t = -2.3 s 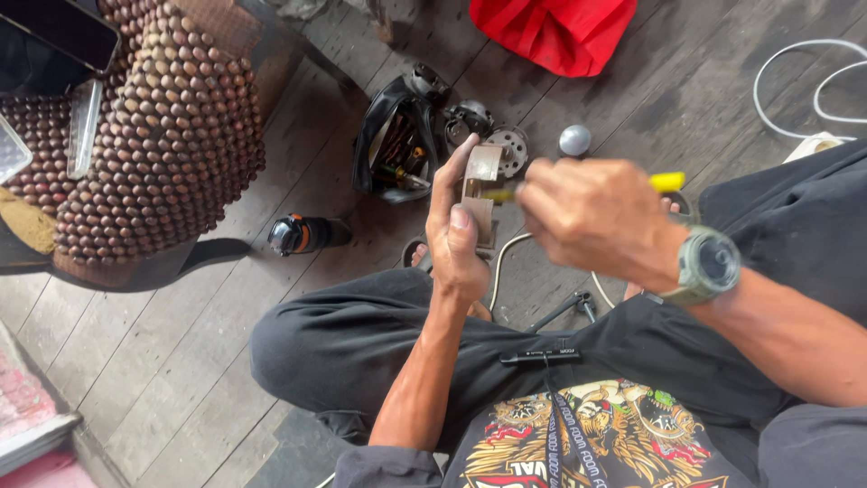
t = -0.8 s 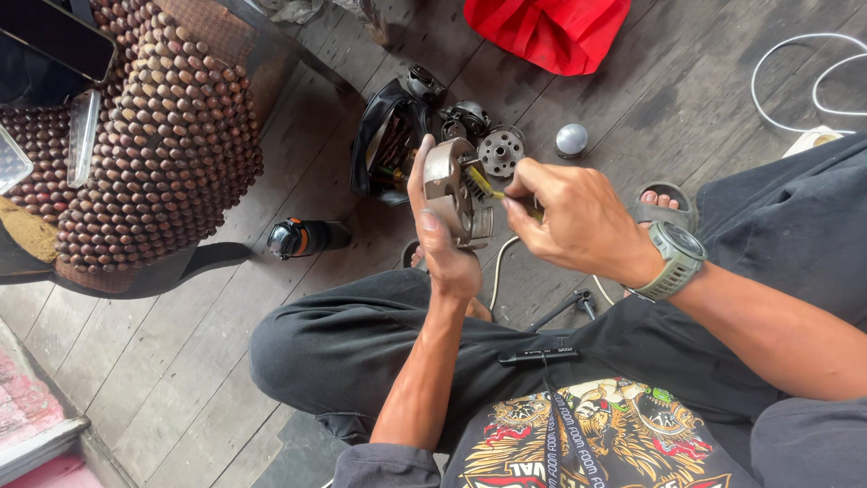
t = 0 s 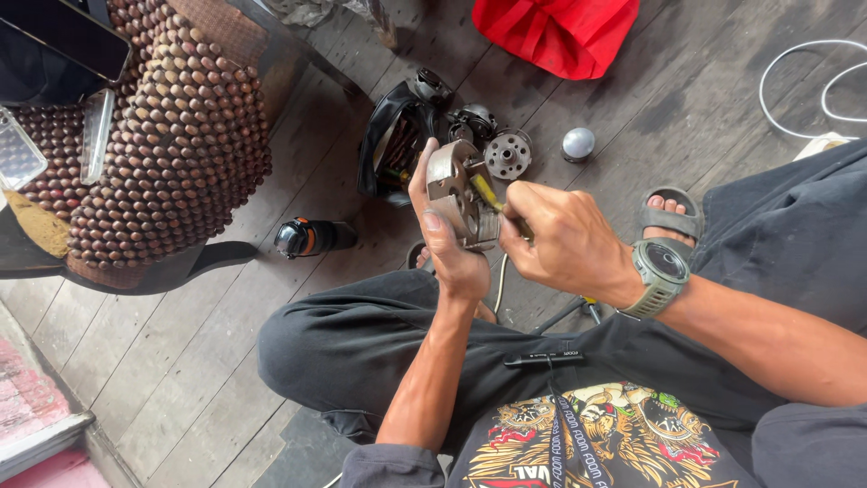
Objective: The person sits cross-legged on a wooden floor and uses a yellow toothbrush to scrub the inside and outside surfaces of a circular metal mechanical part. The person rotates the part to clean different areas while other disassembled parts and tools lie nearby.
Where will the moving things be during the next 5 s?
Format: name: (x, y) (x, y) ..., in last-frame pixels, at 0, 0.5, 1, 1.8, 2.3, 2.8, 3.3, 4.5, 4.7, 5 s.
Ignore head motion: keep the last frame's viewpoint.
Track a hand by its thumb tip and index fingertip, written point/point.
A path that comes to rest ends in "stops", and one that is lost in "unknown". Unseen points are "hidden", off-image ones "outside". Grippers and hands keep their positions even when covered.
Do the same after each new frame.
yellow toothbrush: (531, 239) (535, 224) (536, 225) (539, 233) (570, 191) (561, 211) (542, 234) (542, 222) (572, 199) (562, 221)
left hand: (426, 215)/(430, 139) (434, 214)/(442, 142) (434, 219)/(436, 142) (440, 223)/(443, 148) (428, 222)/(442, 141) (452, 227)/(450, 142) (441, 220)/(439, 144) (431, 221)/(437, 143) (411, 213)/(417, 143) (413, 213)/(423, 142)
right hand: (507, 217)/(518, 225) (515, 208)/(525, 218) (513, 208)/(528, 216) (511, 216)/(526, 224) (537, 187)/(538, 196) (526, 201)/(537, 200) (506, 212)/(523, 213) (512, 200)/(526, 206) (546, 174)/(560, 178) (526, 204)/(535, 203)

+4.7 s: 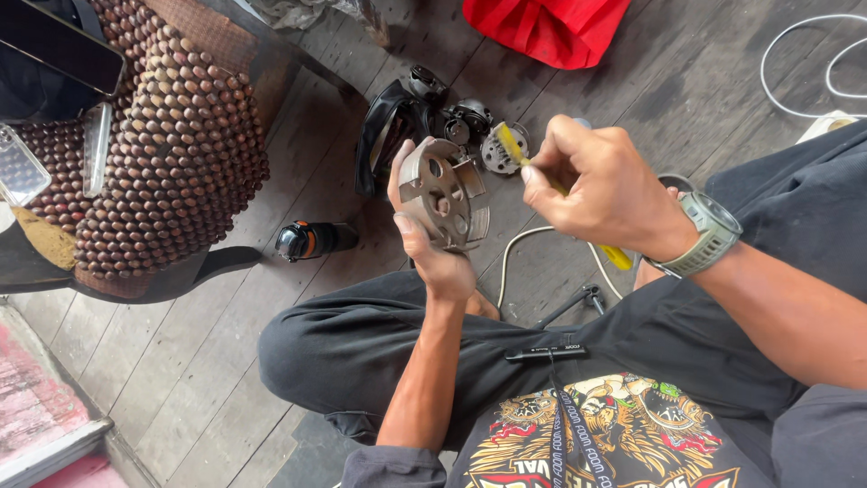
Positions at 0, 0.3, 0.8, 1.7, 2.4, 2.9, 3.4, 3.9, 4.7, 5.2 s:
round metal clutch basket: (442, 194) (444, 194) (456, 196) (461, 200) (464, 200) (457, 205) (449, 201) (463, 208) (459, 199) (461, 199)
yellow toothbrush: (559, 194) (550, 217) (534, 229) (541, 225) (544, 232) (574, 179) (570, 178) (561, 204) (556, 199) (580, 151)
left hand: (398, 215)/(401, 145) (399, 216)/(407, 144) (423, 223)/(422, 145) (431, 225)/(431, 148) (440, 223)/(441, 147) (420, 233)/(435, 149) (408, 222)/(428, 141) (434, 244)/(453, 158) (426, 227)/(449, 144) (422, 212)/(457, 138)
right hand: (532, 170)/(546, 173) (513, 201)/(523, 199) (497, 209)/(512, 210) (502, 205)/(516, 207) (502, 210)/(513, 214) (541, 173)/(543, 165) (540, 181)/(539, 173) (531, 223)/(530, 224) (523, 221)/(534, 224) (542, 181)/(549, 185)

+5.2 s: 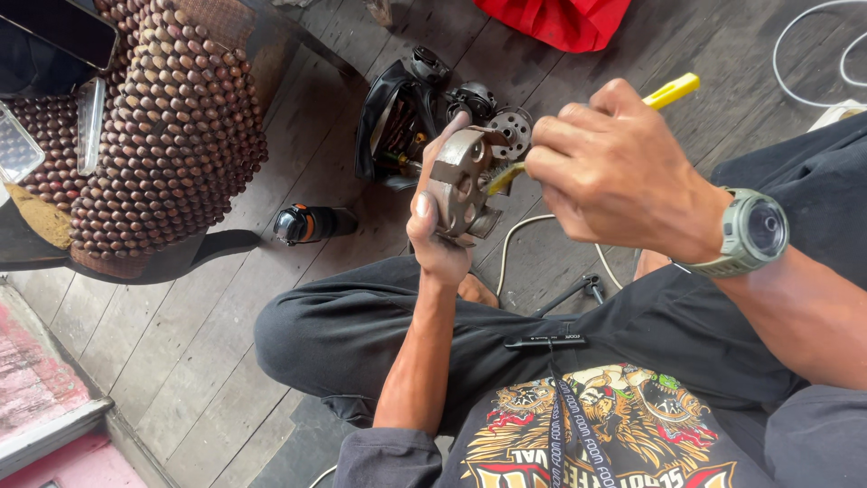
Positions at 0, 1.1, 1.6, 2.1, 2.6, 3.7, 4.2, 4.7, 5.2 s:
yellow toothbrush: (588, 136) (574, 174) (598, 141) (588, 143) (587, 141) (575, 189) (594, 145) (572, 165) (596, 148)
left hand: (423, 195)/(461, 119) (443, 205)/(465, 124) (419, 193)/(457, 117) (424, 183)/(464, 114) (430, 175)/(476, 117) (440, 200)/(471, 126) (410, 166)/(465, 116) (414, 163)/(478, 115) (424, 170)/(486, 121)
right hand: (548, 167)/(555, 171) (530, 196)/(543, 200) (541, 164)/(555, 169) (531, 173)/(552, 182) (547, 174)/(557, 186) (530, 210)/(540, 207) (537, 173)/(556, 177) (534, 211)/(538, 200) (537, 194)/(556, 187)

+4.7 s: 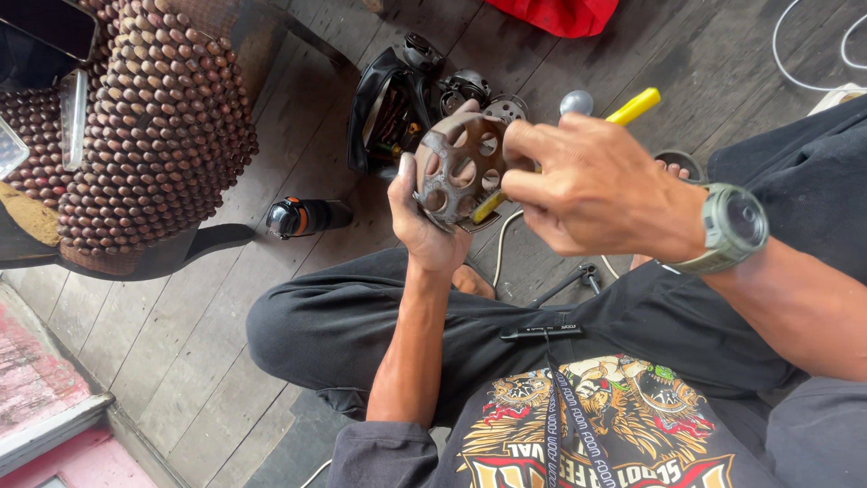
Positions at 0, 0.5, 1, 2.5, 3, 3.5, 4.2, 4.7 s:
round metal clutch basket: (461, 171) (470, 174) (453, 170) (472, 180) (486, 174) (498, 181) (507, 184) (507, 189)
yellow toothbrush: (565, 156) (589, 138) (614, 104) (542, 155) (546, 156) (554, 158) (567, 156) (563, 162)
left hand: (402, 155)/(468, 105) (413, 162)/(476, 111) (389, 163)/(449, 114) (413, 188)/(437, 139) (429, 183)/(449, 136) (434, 192)/(453, 144) (444, 202)/(467, 145) (442, 199)/(474, 141)
right hand: (527, 203)/(531, 192) (529, 186)/(548, 178) (595, 106)/(586, 99) (535, 168)/(537, 168) (542, 164)/(546, 168) (553, 162)/(558, 171) (569, 163)/(561, 169) (555, 175)/(553, 167)

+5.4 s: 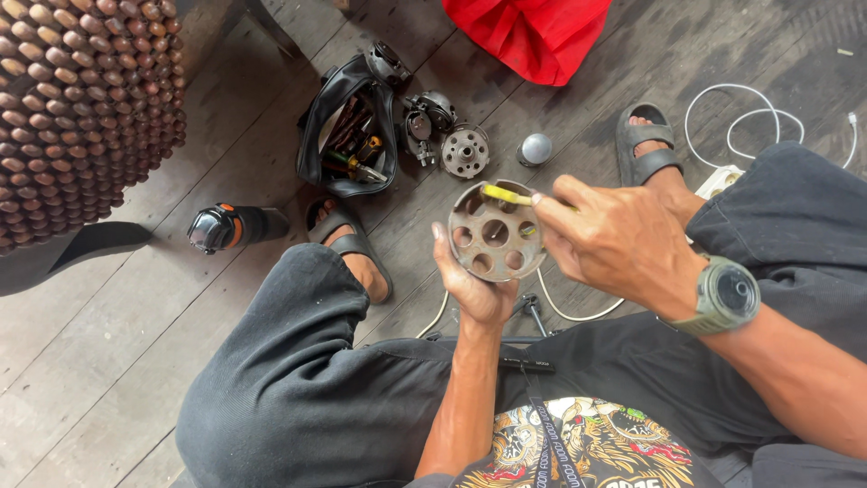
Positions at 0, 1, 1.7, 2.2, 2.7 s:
yellow toothbrush: (558, 209) (579, 203) (583, 196) (565, 211) (566, 218)
left hand: (430, 216)/(477, 191) (449, 223)/(502, 193) (440, 224)/(497, 188) (448, 222)/(495, 202) (448, 223)/(502, 192)
right hand: (551, 213)/(555, 225) (555, 210)/(557, 215) (562, 202)/(555, 205) (543, 220)/(527, 214) (542, 222)/(537, 223)

